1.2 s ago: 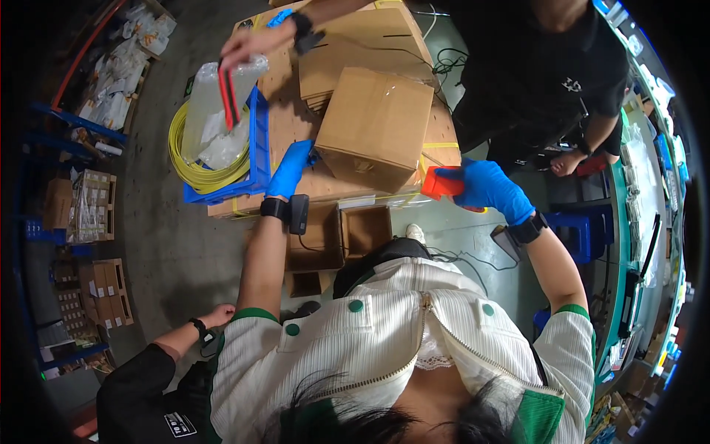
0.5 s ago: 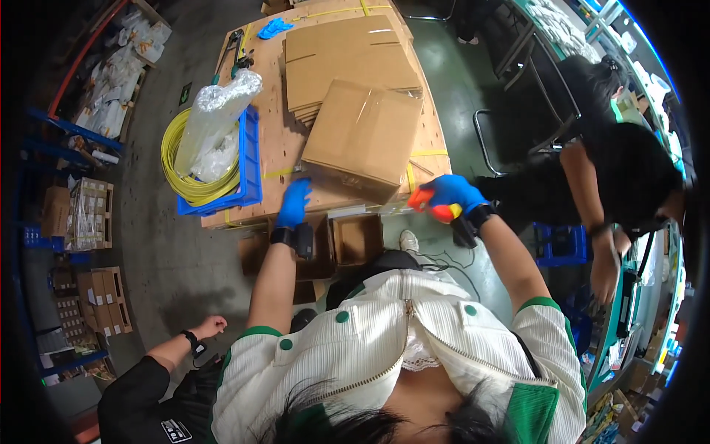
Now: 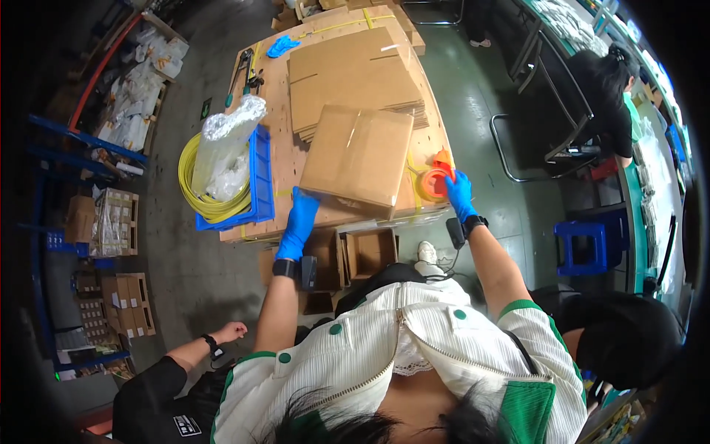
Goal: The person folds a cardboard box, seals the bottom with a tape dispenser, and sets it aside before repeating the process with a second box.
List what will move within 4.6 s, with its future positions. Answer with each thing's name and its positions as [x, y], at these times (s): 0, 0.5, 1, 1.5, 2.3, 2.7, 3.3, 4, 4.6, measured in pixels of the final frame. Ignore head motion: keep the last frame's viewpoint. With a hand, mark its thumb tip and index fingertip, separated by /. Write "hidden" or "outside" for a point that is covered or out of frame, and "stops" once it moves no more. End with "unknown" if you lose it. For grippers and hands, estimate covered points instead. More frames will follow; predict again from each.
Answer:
taped cardboard box: [357, 159] [344, 161] [342, 169] [345, 170] [347, 169] [350, 168] [351, 177] [349, 176] [296, 186]
orange tape dispenser: [436, 180] [422, 175] stops
left hand: [298, 196]/[298, 184] [280, 130]/[285, 122] [306, 140]/[300, 130] [301, 133]/[301, 131] [307, 125]/[310, 129] [307, 129]/[308, 130] [335, 131]/[331, 125] [313, 134]/[316, 129] [256, 202]/[254, 197]
right hand: [441, 175]/[450, 163] [406, 136]/[411, 121] [387, 126]/[383, 114] [386, 120]/[380, 111] [362, 111]/[366, 115] [369, 109]/[363, 108] [342, 125]/[332, 110] [360, 103]/[364, 92] [397, 214]/[387, 191]

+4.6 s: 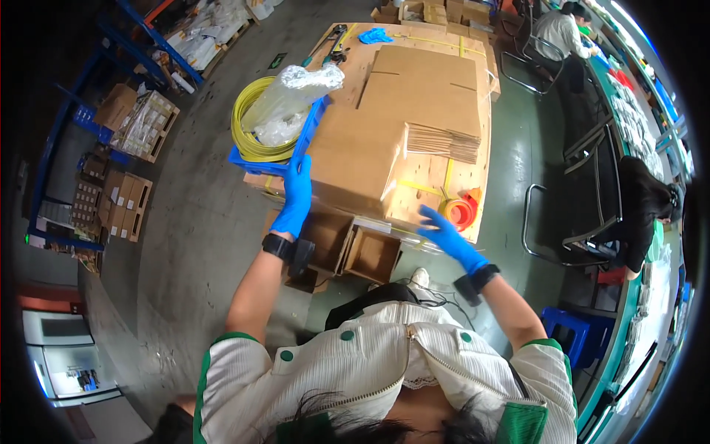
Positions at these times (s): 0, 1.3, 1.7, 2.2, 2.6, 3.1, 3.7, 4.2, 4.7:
taped cardboard box: [353, 161] [373, 171] [373, 185] [380, 185] [395, 186] [402, 197] stops
left hand: [312, 156]/[311, 152] [341, 134]/[351, 141] [343, 153]/[347, 151] [345, 147]/[346, 144] [355, 160]/[353, 147] [373, 171]/[365, 153] [387, 164]/[369, 148] [384, 151]/[370, 153] [367, 153]/[362, 146]
right hand: [425, 228]/[426, 206] [417, 156]/[421, 142] [425, 165]/[426, 153] [415, 153]/[421, 143] [435, 163]/[437, 149] [444, 175]/[448, 161] [432, 164]/[447, 156] [439, 158]/[446, 161] [447, 161]/[445, 149]

